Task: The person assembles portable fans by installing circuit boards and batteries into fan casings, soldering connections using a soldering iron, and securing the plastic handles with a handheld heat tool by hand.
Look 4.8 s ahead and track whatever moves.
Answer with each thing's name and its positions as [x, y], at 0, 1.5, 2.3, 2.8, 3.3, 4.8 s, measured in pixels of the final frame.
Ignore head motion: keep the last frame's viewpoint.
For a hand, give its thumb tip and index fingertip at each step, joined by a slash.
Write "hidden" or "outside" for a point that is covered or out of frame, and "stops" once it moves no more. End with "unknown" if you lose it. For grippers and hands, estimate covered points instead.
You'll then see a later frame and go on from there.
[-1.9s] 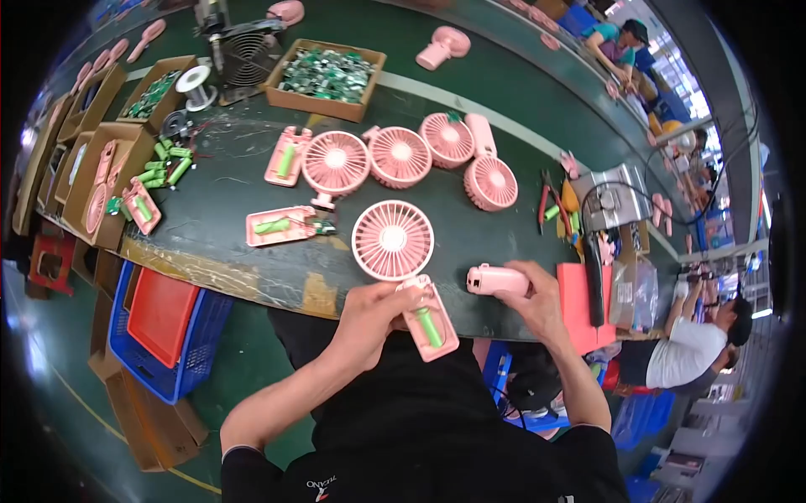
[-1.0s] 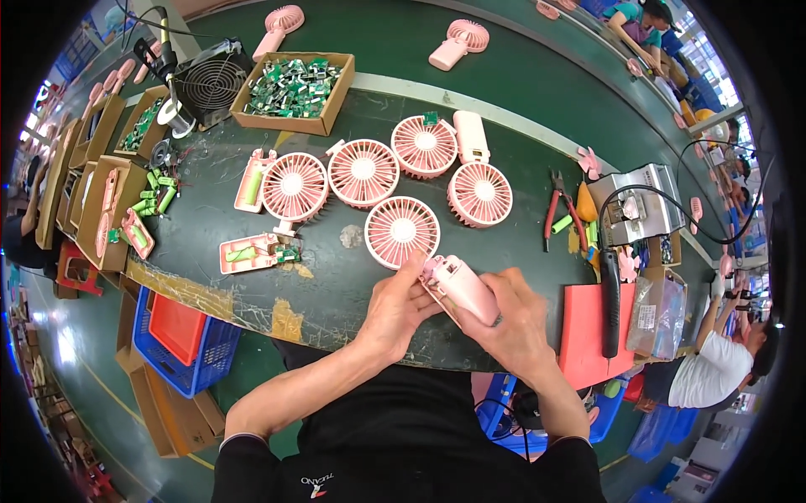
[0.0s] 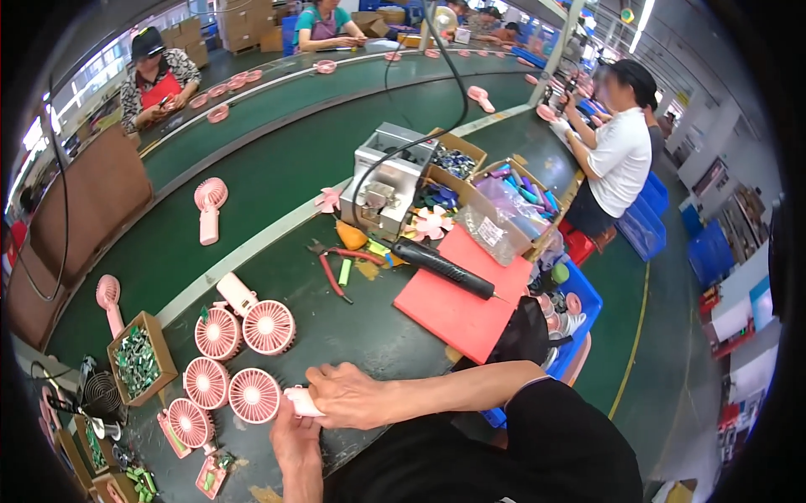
pink handheld fan: [272, 397] [274, 403] [283, 391] [282, 383] [284, 379] [279, 373]
pink handle cover: [306, 402] [322, 415] [315, 420] [312, 414] [313, 412] [309, 406]
left hand: [282, 398]/[292, 391] [296, 417]/[292, 402] [314, 422]/[314, 410] [310, 413]/[312, 398] [310, 412]/[310, 397] [307, 405]/[309, 391]
right hand: [325, 415]/[324, 393] [325, 445]/[315, 421] [326, 453]/[313, 444] [322, 448]/[312, 440] [322, 448]/[309, 436] [316, 441]/[308, 431]

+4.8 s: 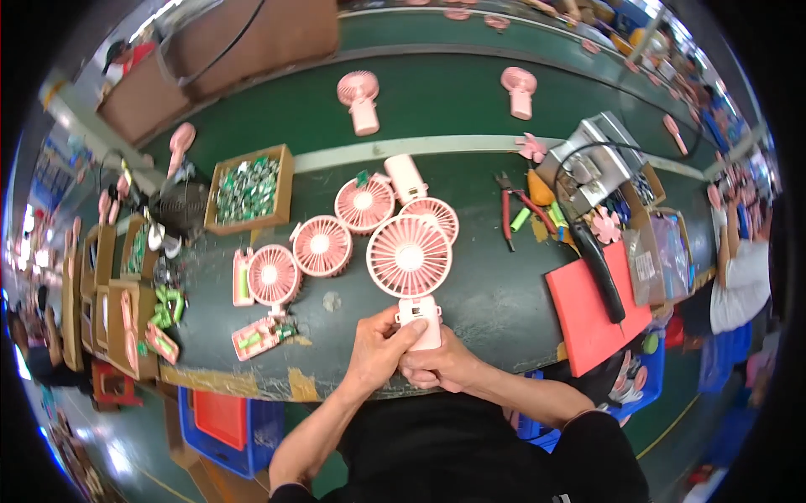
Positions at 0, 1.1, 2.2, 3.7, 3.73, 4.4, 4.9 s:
pink handheld fan: [413, 277] [451, 245] [449, 239] [500, 244] [501, 242] [484, 238] [489, 239]
pink handle cover: [421, 324] [444, 289] [443, 284] [489, 282] [489, 282] [478, 279] [483, 276]
black electric screwdriver: [598, 272] [598, 272] [598, 272] [623, 231] [621, 227] [638, 114] [595, 146]
left hand: [422, 323]/[429, 311] [463, 311]/[464, 298] [462, 305]/[464, 292] [505, 285]/[502, 267] [505, 285]/[502, 267] [496, 283]/[491, 271] [502, 280]/[497, 265]
right hand: [402, 361]/[400, 347] [445, 284]/[429, 275] [446, 276]/[430, 267] [649, 197]/[618, 189] [650, 194]/[615, 183] [629, 87]/[624, 80] [625, 107]/[595, 99]

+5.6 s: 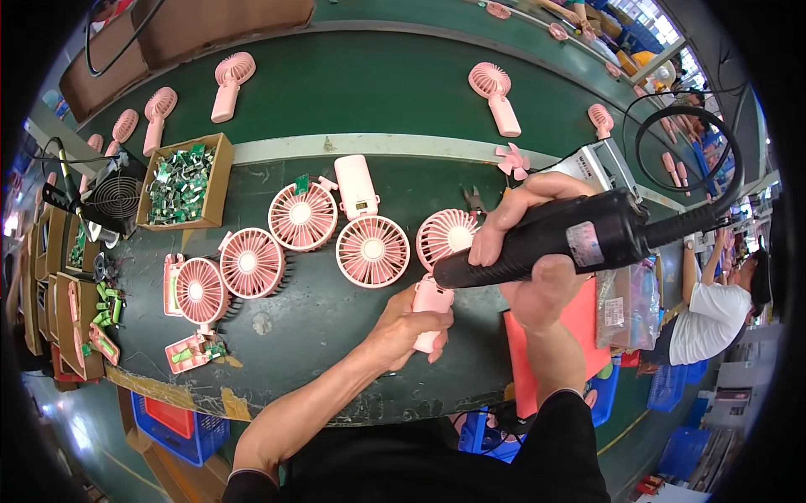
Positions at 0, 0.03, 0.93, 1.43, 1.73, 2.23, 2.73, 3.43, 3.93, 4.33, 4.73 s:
pink handheld fan: [441, 267] [440, 267] [451, 268] [447, 268] [438, 264] [437, 268] [435, 268] [457, 261] [477, 246] [451, 249] [443, 241]
pink handle cover: [431, 314] [430, 314] [439, 311] [439, 313] [432, 309] [430, 312] [429, 317] [432, 314] [466, 308] [448, 312] [441, 305]
black electric screwdriver: [544, 241] [540, 238] [603, 190] [613, 165] [588, 217] [571, 243] [539, 252] [549, 274] [537, 293] stops
left hand: [450, 320]/[450, 299] [450, 320]/[450, 299] [439, 319]/[437, 296] [445, 315]/[443, 296] [447, 310]/[444, 293] [449, 312]/[443, 295] [430, 320]/[432, 304] [433, 323]/[414, 269] [403, 350]/[394, 311] [334, 340]/[326, 310] [336, 344]/[328, 313]
right hand: [551, 262]/[532, 173] [544, 261]/[525, 174] [582, 161]/[565, 149] [618, 121]/[609, 130] [630, 189]/[596, 157] [571, 246]/[562, 182] [465, 280]/[482, 218] [532, 270]/[551, 244] [454, 281]/[447, 269] [446, 278]/[437, 270] [448, 274]/[436, 259]

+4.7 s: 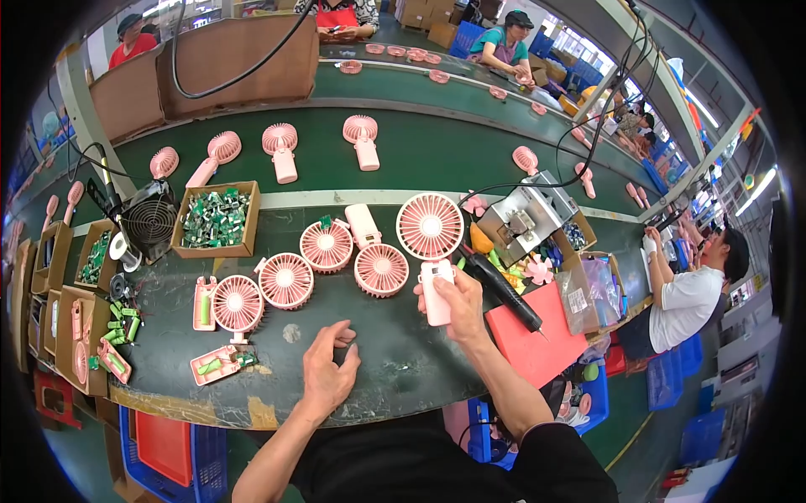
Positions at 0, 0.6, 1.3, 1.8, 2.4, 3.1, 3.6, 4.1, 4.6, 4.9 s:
pink handheld fan: [432, 249] [426, 248] [446, 178] [528, 162] stops
pink handle cover: [437, 293] [431, 293] [448, 204] [472, 164] stops
pink handheld fan: [375, 257] [375, 257] [375, 257] [375, 257] [375, 257] [375, 257] [375, 257] [361, 249] [406, 397] [388, 334]
pink handle cover: [363, 225] [363, 225] [363, 225] [363, 225] [363, 225] [363, 225] [363, 225] [365, 222] [375, 398] [362, 361]
left hand: [353, 351]/[346, 323] [354, 351]/[349, 325] [359, 350]/[355, 326] [354, 348]/[352, 330] [344, 355]/[347, 340] [423, 466]/[429, 420] [404, 424]/[387, 386] [320, 398]/[311, 413] [360, 416]/[365, 379] [380, 376]/[350, 355]
right hand: [437, 279]/[426, 273] [430, 281]/[420, 272] [447, 186]/[437, 186] [420, 365]/[389, 352] outside/[470, 495] [393, 482]/[400, 472] [418, 408]/[399, 378] [345, 288]/[372, 240] [436, 430]/[395, 364] [411, 321]/[402, 294]

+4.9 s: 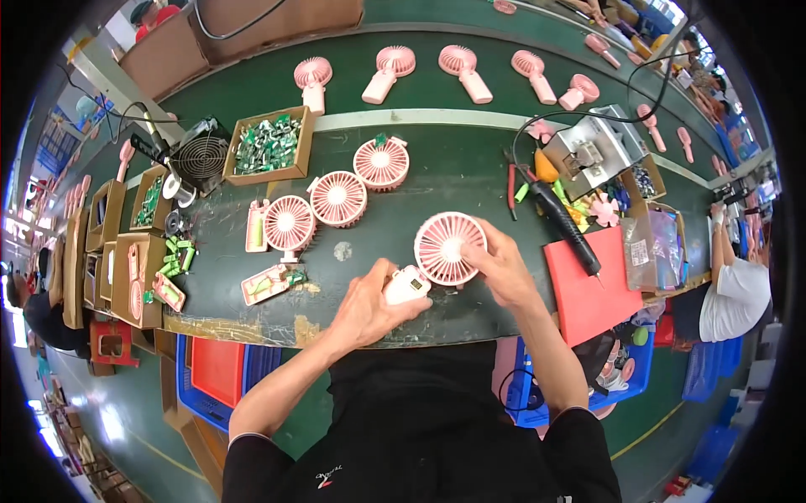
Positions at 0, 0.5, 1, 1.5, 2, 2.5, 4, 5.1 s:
black electric screwdriver: [565, 229] [565, 229] [565, 229] [565, 229] [553, 213] [533, 218] [559, 224] [559, 224]
pink handheld fan: [436, 260] [420, 234] [431, 224] [445, 239] [445, 228] [433, 238] [438, 266] [444, 265]
pink handle cover: [405, 287] [404, 277] [409, 259] [424, 279] [427, 266] [423, 281] [410, 273] [396, 198]
left hand: [424, 304]/[398, 280] [413, 275]/[416, 274] [408, 277]/[400, 234] [435, 288]/[432, 262] [438, 290]/[434, 248] [442, 287]/[433, 257] [419, 291]/[413, 249] [422, 268]/[407, 220]
right hand: [460, 248]/[454, 220] [438, 212]/[428, 188] [436, 225]/[444, 182] [455, 220]/[469, 188] [559, 236]/[567, 209] [552, 203]/[527, 183] [440, 298]/[440, 239] [463, 284]/[447, 245]

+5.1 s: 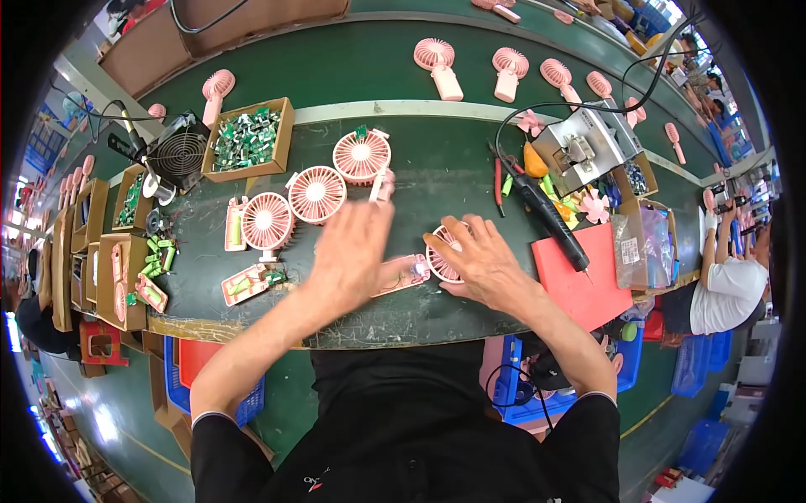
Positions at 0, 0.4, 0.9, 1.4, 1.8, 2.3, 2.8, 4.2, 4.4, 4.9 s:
pink handheld fan: [431, 262] [424, 263] [391, 300] [348, 280] [367, 218] [327, 228] [310, 272] hidden hidden [356, 315]
pink handle cover: [380, 189] [391, 212] [391, 212] [391, 217] [401, 223] [397, 215] stops
pink handheld fan: [497, 8] [497, 8] [497, 8] [497, 8] [497, 8] [497, 8] [497, 8] [387, 2] outside [322, 46]
left hand: [408, 264]/[392, 213] [409, 299]/[395, 270] [382, 321]/[384, 322] [354, 296]/[363, 293] [379, 236]/[383, 229] [328, 243]/[341, 235] [305, 278]/[317, 275] [332, 269]/[337, 270] [335, 278]/[341, 277] [351, 316]/[361, 313]
right hand: [450, 280]/[434, 239] [444, 277]/[424, 234] [416, 285]/[410, 247] [417, 218]/[412, 211] [407, 215]/[408, 210] [599, 314]/[594, 314] [585, 437]/[587, 431] [382, 8]/[398, 1] outside [381, 137]/[363, 112]

